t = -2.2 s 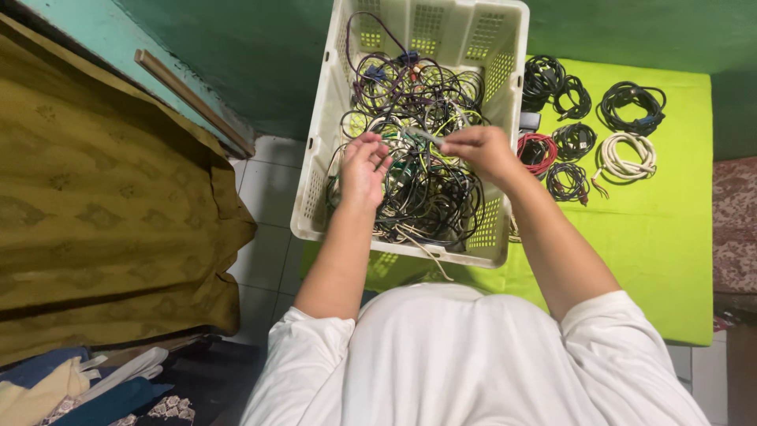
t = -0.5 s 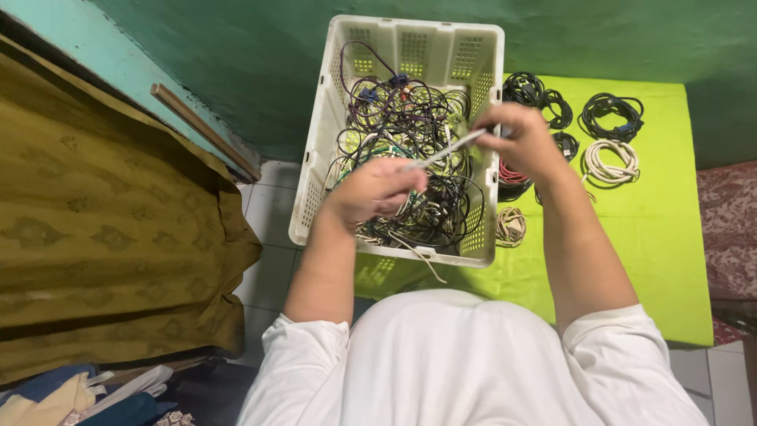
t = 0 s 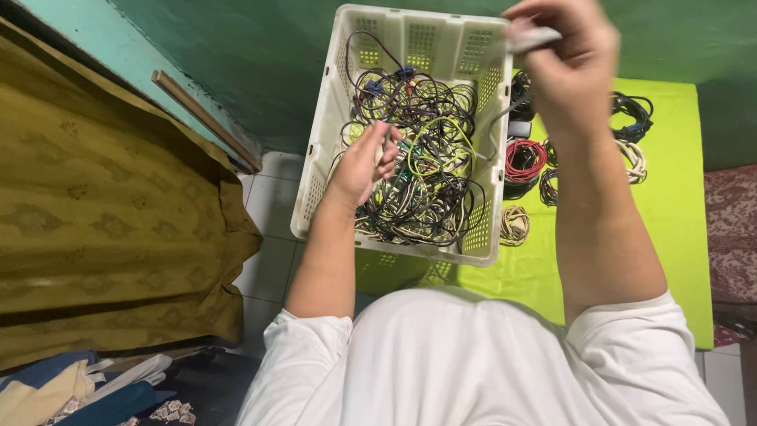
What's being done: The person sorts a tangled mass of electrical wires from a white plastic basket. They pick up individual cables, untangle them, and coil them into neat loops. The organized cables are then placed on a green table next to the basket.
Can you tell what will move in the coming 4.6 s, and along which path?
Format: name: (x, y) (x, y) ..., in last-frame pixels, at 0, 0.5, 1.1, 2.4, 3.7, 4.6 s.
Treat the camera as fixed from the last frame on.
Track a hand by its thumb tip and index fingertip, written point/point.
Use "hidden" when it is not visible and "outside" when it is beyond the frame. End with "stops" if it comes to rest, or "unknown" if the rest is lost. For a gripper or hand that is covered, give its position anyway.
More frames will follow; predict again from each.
gray cable with white plugs: (494, 124) (451, 124) (446, 134) (460, 127) (433, 138) (467, 165)
left hand: (383, 128)/(398, 139) (410, 132)/(432, 121) (433, 156)/(436, 148) (419, 135)/(424, 141) (428, 148)/(427, 141) (461, 168)/(465, 183)
right hand: (503, 43)/(510, 24) (422, 173)/(427, 142) (455, 147)/(461, 134) (541, 115)/(547, 107) (461, 155)/(464, 150) (473, 154)/(472, 139)

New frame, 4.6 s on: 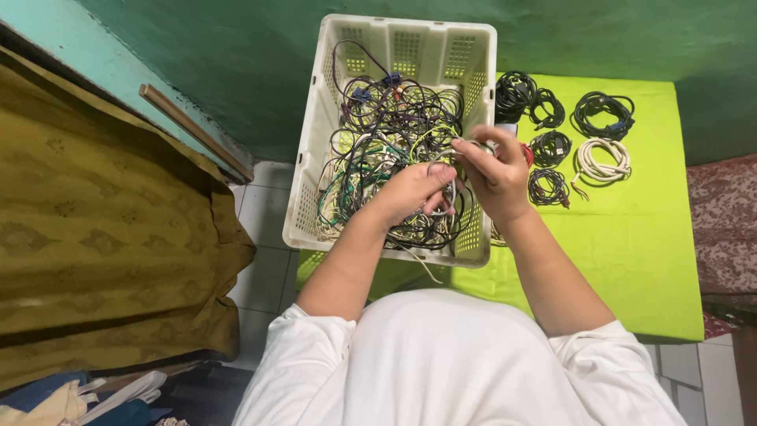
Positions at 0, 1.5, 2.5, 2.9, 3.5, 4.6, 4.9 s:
gray cable with white plugs: (455, 168) (436, 162) (445, 164) (451, 166) (449, 163) (444, 197) (445, 173)
left hand: (450, 171)/(454, 186) (429, 171)/(436, 179) (435, 167)/(437, 161) (417, 143)/(443, 157) (440, 165)/(452, 170) (433, 204)/(431, 192) (426, 163)/(424, 156)
right hand: (462, 157)/(460, 143) (448, 184)/(432, 166) (491, 169)/(481, 161) (473, 168)/(475, 157) (469, 168)/(465, 160) (445, 190)/(442, 182) (448, 181)/(444, 174)

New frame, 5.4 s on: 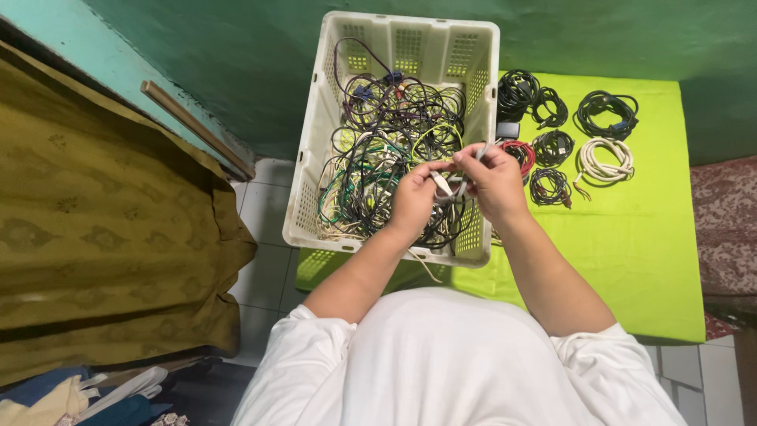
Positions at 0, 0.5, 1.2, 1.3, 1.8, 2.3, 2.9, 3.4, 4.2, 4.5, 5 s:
gray cable with white plugs: (459, 178) (447, 172) (447, 194) (447, 193) (448, 177) (436, 159) (444, 170) (434, 158) (435, 173) (430, 197) (451, 158)
left hand: (438, 179)/(451, 163) (405, 160)/(404, 154) (437, 171)/(438, 183) (433, 176)/(435, 188) (440, 178)/(445, 179) (412, 147)/(421, 150) (432, 172)/(432, 158) (413, 150)/(424, 162) (424, 168)/(419, 180) (426, 185)/(429, 186) (433, 154)/(439, 147)
right hand: (461, 157)/(463, 158) (488, 150)/(474, 155) (456, 173)/(455, 170) (464, 174)/(458, 170) (464, 158)/(464, 156) (445, 167)/(442, 148) (457, 181)/(450, 171) (467, 168)/(455, 157) (462, 191)/(450, 158) (448, 201)/(444, 180) (455, 171)/(447, 155)

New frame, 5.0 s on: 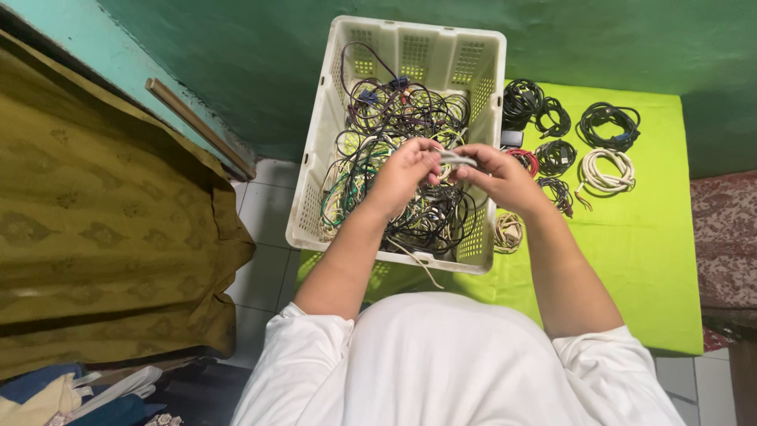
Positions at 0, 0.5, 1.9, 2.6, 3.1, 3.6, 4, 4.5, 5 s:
gray cable with white plugs: (454, 160) (452, 174) (446, 190) (451, 174) (440, 178) (427, 144) (420, 141) (445, 149) (448, 156)
left hand: (436, 156)/(442, 148) (438, 153)/(445, 165) (432, 161)/(434, 184) (435, 145)/(441, 162) (419, 141)/(436, 160) (393, 136)/(408, 151) (392, 131)/(406, 143) (428, 149)/(438, 156) (443, 158)/(437, 158)
right hand: (457, 172)/(450, 156) (465, 155)/(457, 155) (459, 189)/(449, 183) (451, 158)/(450, 153) (459, 172)/(456, 165) (461, 164)/(450, 144) (464, 193)/(461, 171) (455, 165)/(467, 162) (478, 183)/(464, 151)

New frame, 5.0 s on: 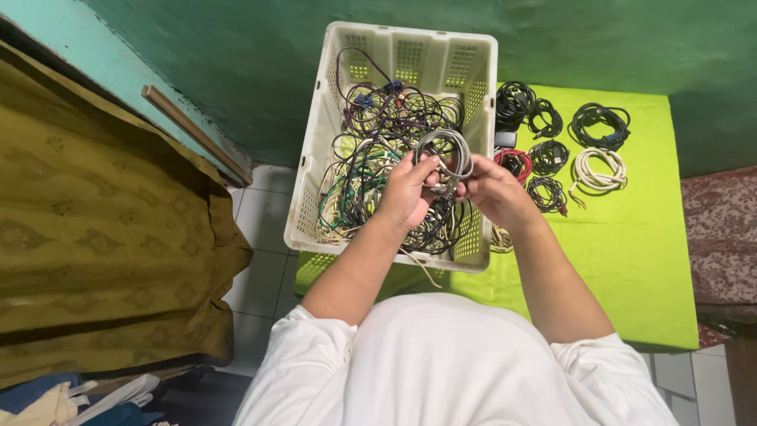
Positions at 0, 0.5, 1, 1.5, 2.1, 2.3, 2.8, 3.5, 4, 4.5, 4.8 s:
gray cable with white plugs: (442, 157) (418, 149) (431, 152) (426, 150) (430, 156) (441, 159) (423, 161) (445, 155) (455, 159) (458, 162) (461, 168)
left hand: (437, 159)/(431, 159) (393, 131)/(390, 150) (405, 137)/(411, 152) (401, 133)/(406, 150) (433, 158)/(418, 156) (440, 165)/(426, 159) (394, 134)/(394, 149) (425, 157)/(434, 162) (439, 166)/(447, 166) (444, 168)/(453, 171) (447, 169)/(456, 169)
right hand: (472, 184)/(458, 152) (473, 180)/(476, 174) (479, 187)/(471, 174) (460, 195)/(459, 164) (458, 170)/(454, 163) (463, 170)/(458, 151) (456, 192)/(455, 188) (463, 170)/(456, 161) (473, 161)/(476, 151) (485, 152)/(490, 152) (479, 162)/(484, 156)

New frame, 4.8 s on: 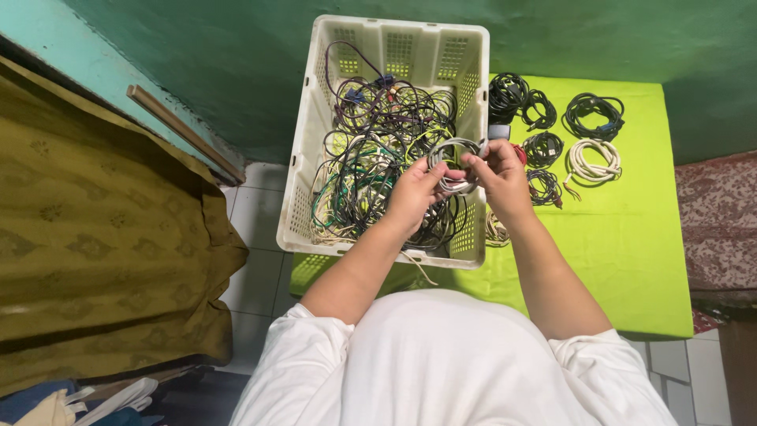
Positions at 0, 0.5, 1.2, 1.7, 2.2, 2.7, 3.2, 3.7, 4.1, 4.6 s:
gray cable with white plugs: (455, 164) (430, 162) (435, 148) (435, 143) (443, 157) (438, 143) (435, 149) (441, 155) stops
left hand: (442, 165)/(450, 166) (404, 144)/(415, 155) (439, 174)/(419, 154) (445, 171)/(423, 151) (435, 176)/(421, 152) (444, 172)/(421, 156) (446, 176)/(425, 165) (444, 179)/(426, 165) (442, 177)/(425, 164) (439, 175)/(426, 163)
right hand: (474, 158)/(478, 151) (470, 180)/(474, 161) (471, 168)/(471, 156) (469, 163)/(468, 152) (508, 161)/(496, 156) (477, 168)/(476, 153) (461, 165)/(468, 151) (466, 171)/(476, 160) (468, 168)/(472, 159) (474, 167)/(476, 152)

